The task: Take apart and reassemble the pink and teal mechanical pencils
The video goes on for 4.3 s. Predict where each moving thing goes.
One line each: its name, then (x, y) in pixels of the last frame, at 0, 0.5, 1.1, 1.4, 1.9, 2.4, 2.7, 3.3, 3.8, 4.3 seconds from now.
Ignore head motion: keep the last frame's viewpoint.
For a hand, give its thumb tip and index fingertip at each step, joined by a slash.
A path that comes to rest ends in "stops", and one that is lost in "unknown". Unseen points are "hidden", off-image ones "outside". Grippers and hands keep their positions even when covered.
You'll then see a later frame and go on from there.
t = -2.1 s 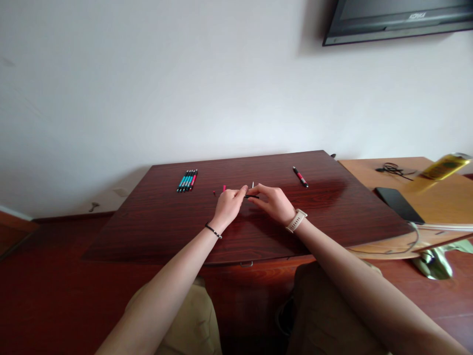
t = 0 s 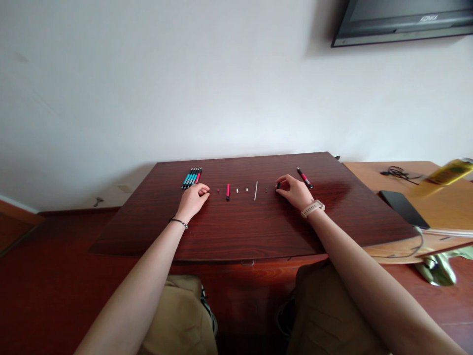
pink pencil with black grip: (305, 177) (305, 177) (305, 177) (305, 177) (305, 177) (305, 177) (305, 177) (303, 177) (268, 181) (257, 192)
left hand: (208, 194)/(209, 191) (207, 197)/(207, 192) (203, 193)/(207, 192) (204, 192)/(208, 193) (207, 191)/(212, 193) (209, 190)/(215, 190) (210, 191)/(216, 187) (204, 189)/(211, 180) (228, 189)/(230, 181) (240, 195)/(240, 196)
right hand: (279, 191)/(278, 184) (280, 191)/(277, 185) (277, 191)/(276, 186) (277, 191)/(276, 187) (277, 191)/(276, 187) (277, 191)/(276, 186) (284, 183)/(284, 179) (308, 182)/(308, 181) (277, 185)/(275, 183) (267, 191)/(263, 189)

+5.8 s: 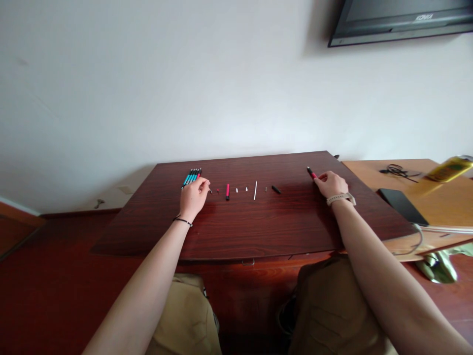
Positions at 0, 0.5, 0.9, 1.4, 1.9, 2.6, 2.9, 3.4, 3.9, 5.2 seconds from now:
left hand: (208, 183)/(210, 186) (208, 184)/(210, 187) (209, 184)/(211, 187) (210, 184)/(212, 188) (212, 185)/(215, 188) (245, 213)/(244, 218) (245, 214)/(243, 219) (229, 197)/(230, 199) (208, 193)/(210, 188) (210, 194)/(212, 194)
right hand: (314, 179)/(317, 180) (318, 187)/(319, 184) (317, 182)/(320, 183) (317, 182)/(320, 182) (290, 185)/(292, 186) (251, 216)/(253, 217) (250, 216)/(252, 217) (260, 199)/(260, 200) (277, 190)/(281, 189) (277, 192)/(276, 190)

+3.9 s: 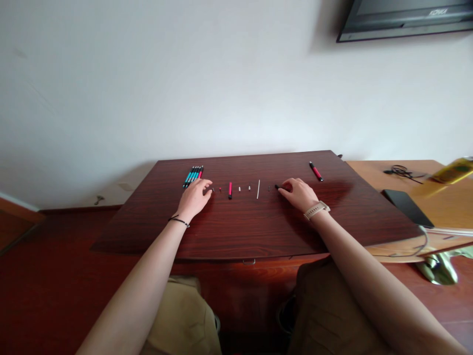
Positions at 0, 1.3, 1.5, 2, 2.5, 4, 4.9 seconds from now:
black pencil grip section: (278, 186) (276, 190) (276, 190) (281, 184) (280, 185) (262, 193) (258, 198)
small metal pencil tip: (213, 190) (213, 190) (213, 191) hidden hidden (246, 195) (250, 199)
left hand: (210, 190)/(212, 185) (212, 191)/(214, 192) (212, 191)/(214, 192) (211, 189)/(213, 190) (211, 191)/(214, 190) (246, 197)/(245, 196) (252, 201)/(250, 201)
right hand: (280, 189)/(284, 188) (280, 191)/(279, 189) (280, 191)/(279, 190) (285, 186)/(279, 182) (281, 189)/(277, 184) (262, 196)/(263, 194) (260, 201)/(256, 199)

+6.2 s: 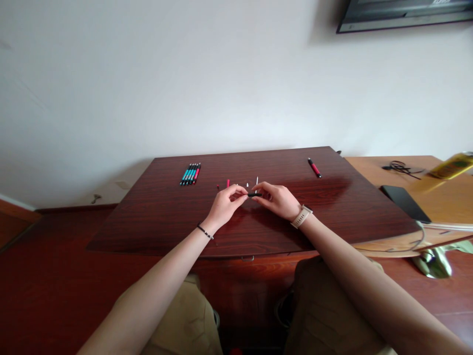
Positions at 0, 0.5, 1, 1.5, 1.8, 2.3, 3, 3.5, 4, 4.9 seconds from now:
right hand: (254, 198)/(254, 194) (255, 197)/(257, 198) (255, 196)/(257, 199) (275, 186)/(265, 179) (271, 190)/(262, 186) (272, 190)/(266, 192) (268, 189)/(263, 183) (260, 190)/(259, 183) (261, 189)/(260, 184) (257, 194)/(255, 189)

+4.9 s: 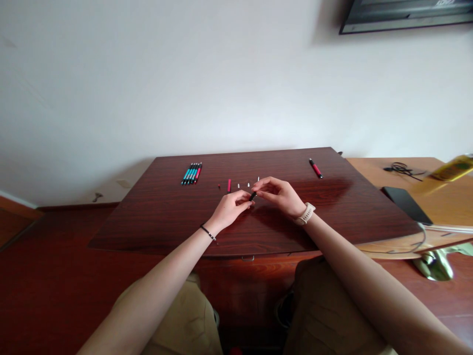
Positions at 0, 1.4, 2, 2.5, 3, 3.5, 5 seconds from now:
black pencil grip section: (253, 195) (261, 188) (264, 184) (264, 183) (269, 187) (281, 178) (278, 191)
thin white inner tube: (259, 179) (259, 179) (259, 179) (259, 179) (259, 179) (262, 188) (267, 187)
left hand: (254, 204)/(256, 201) (250, 202)/(252, 203) (238, 193)/(240, 194) (214, 184)/(218, 179) (242, 191)/(246, 190) (255, 199)/(261, 202) (258, 190)/(260, 186)
right hand: (258, 194)/(256, 188) (263, 185)/(261, 183) (265, 182)/(263, 181) (265, 183)/(263, 181) (271, 181)/(267, 178) (280, 182)/(280, 179) (273, 192)/(272, 191)

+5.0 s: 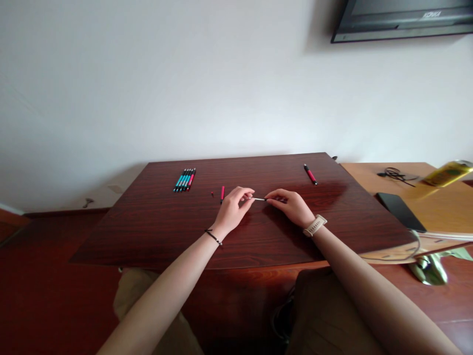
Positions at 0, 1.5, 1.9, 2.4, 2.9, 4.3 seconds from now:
black pencil grip section: (272, 199) (282, 198) stops
thin white inner tube: (258, 199) (270, 196) stops
left hand: (251, 199)/(254, 194) (223, 195)/(225, 191) (230, 194)/(234, 190) (237, 195)/(239, 197) (239, 195)/(240, 197) (242, 187)/(243, 189)
right hand: (267, 200)/(266, 200) (279, 198)/(277, 199) (278, 199)/(277, 197) (277, 198)/(276, 194) stops

